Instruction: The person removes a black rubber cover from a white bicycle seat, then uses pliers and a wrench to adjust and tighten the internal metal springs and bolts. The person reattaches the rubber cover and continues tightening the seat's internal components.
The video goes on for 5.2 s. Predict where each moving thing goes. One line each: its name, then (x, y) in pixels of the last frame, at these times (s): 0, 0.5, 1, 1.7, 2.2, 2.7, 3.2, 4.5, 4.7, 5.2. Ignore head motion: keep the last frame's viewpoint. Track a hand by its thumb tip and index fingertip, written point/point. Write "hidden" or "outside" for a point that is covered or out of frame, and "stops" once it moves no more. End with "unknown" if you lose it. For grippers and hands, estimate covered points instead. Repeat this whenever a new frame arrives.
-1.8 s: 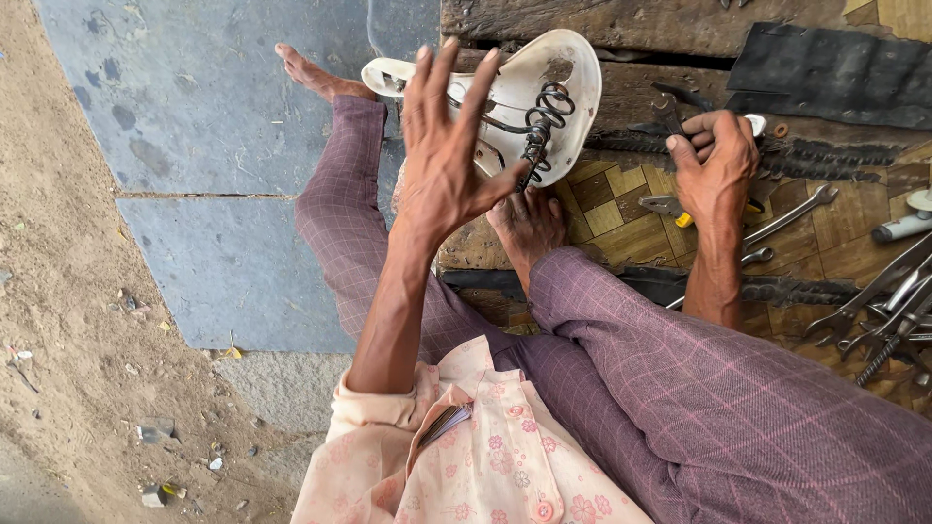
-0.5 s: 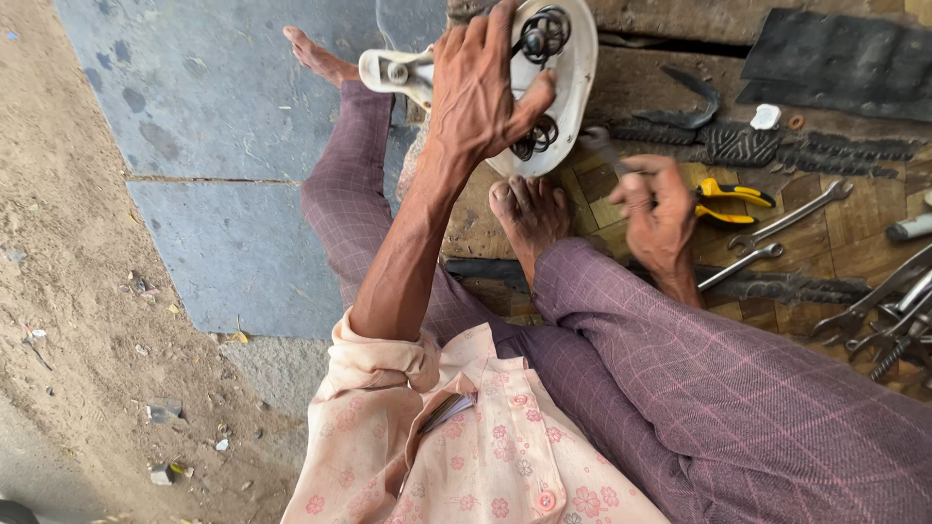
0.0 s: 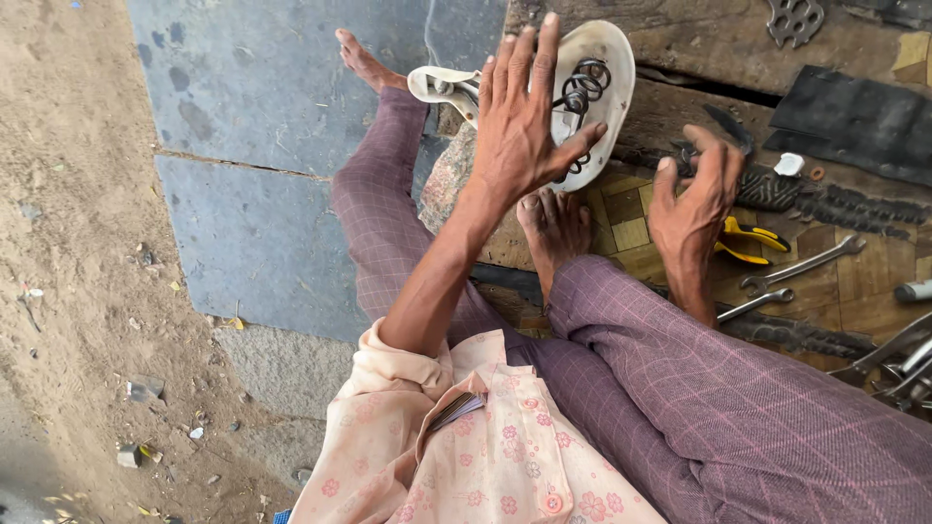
white bicycle seat with springs: (553, 102) (508, 117) (559, 66) (559, 84) (563, 91) (562, 91) (583, 90) (502, 167) stops
small open-end wrench: (686, 160) (684, 185) (670, 157) (604, 132) (548, 117) (566, 117) hidden (558, 171) (556, 179) (558, 170)
left hand: (595, 124)/(544, 24) (495, 72)/(482, 77) (531, 84)/(525, 94) (553, 116)/(558, 104) (561, 115)/(562, 118) (564, 113)/(571, 91) (577, 108)/(593, 76) (505, 164)/(497, 195) (502, 187)/(495, 207) (521, 188)/(512, 184)
right hand: (675, 165)/(693, 139) (677, 192)/(694, 189) (677, 180)/(683, 161) (626, 107)/(635, 112) (655, 84)/(650, 81) (673, 105)/(666, 110) (597, 196)/(619, 147) (610, 137)/(619, 141) (611, 144)/(621, 145) (678, 192)/(692, 164)

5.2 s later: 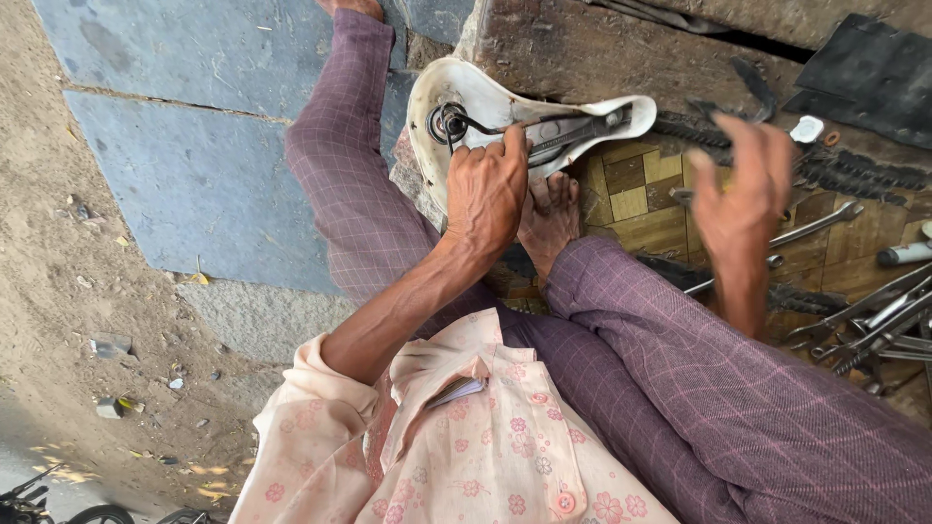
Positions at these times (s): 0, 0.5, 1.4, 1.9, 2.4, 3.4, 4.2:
white bicycle seat with springs: (498, 128) (503, 125) (505, 124) (495, 130) (501, 129) (504, 124) (483, 114)
small open-end wrench: (574, 137) (574, 137) (574, 137) (574, 137) (574, 137) (578, 129) (657, 109)
yellow and black pliers: (696, 199) (729, 204) (724, 160) (697, 152) (688, 157) (676, 178) (676, 178)
left hand: (523, 149)/(512, 144) (509, 171)/(517, 146) (505, 190)/(499, 162) (499, 175)/(503, 157) (532, 179)/(543, 161) (532, 155)/(523, 153) (558, 85)/(559, 78)
right hand: (697, 160)/(719, 129) (728, 233)/(759, 175) (713, 193)/(740, 165) (705, 191)/(737, 143) (680, 193)/(723, 151) (588, 144)/(551, 156) (676, 113)/(679, 124)

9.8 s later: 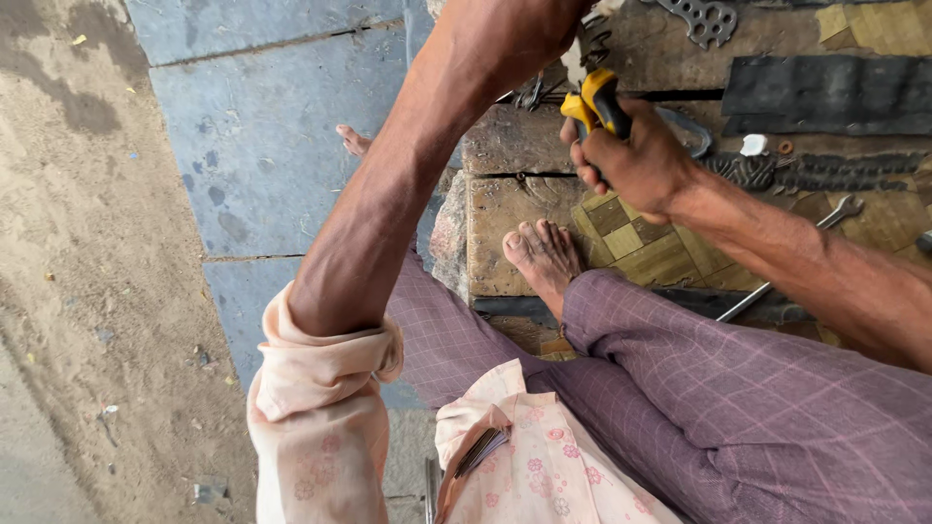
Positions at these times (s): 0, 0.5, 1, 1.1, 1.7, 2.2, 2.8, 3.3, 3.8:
white bicycle seat with springs: (532, 80) (520, 55) (506, 27) (502, 18) (517, 159) (525, 171) (526, 184) stops
small open-end wrench: hidden hidden hidden hidden outside (516, 21) (534, 25) (515, 27) (522, 29)
yellow and black pliers: (588, 90) (593, 63) (616, 149) (607, 178) (624, 170) stops
flat multi-hole spanner: (696, 12) (696, 12) (696, 12) (696, 12) (696, 12) outside outside (563, 76) (422, 87)
right hand: (585, 136)/(573, 146) (600, 100)/(625, 63) (611, 180)/(635, 151) (605, 211)/(634, 169) (654, 85)/(683, 29) (720, 21)/outside outside (653, 77)/(653, 42) (584, 102)/(592, 81)

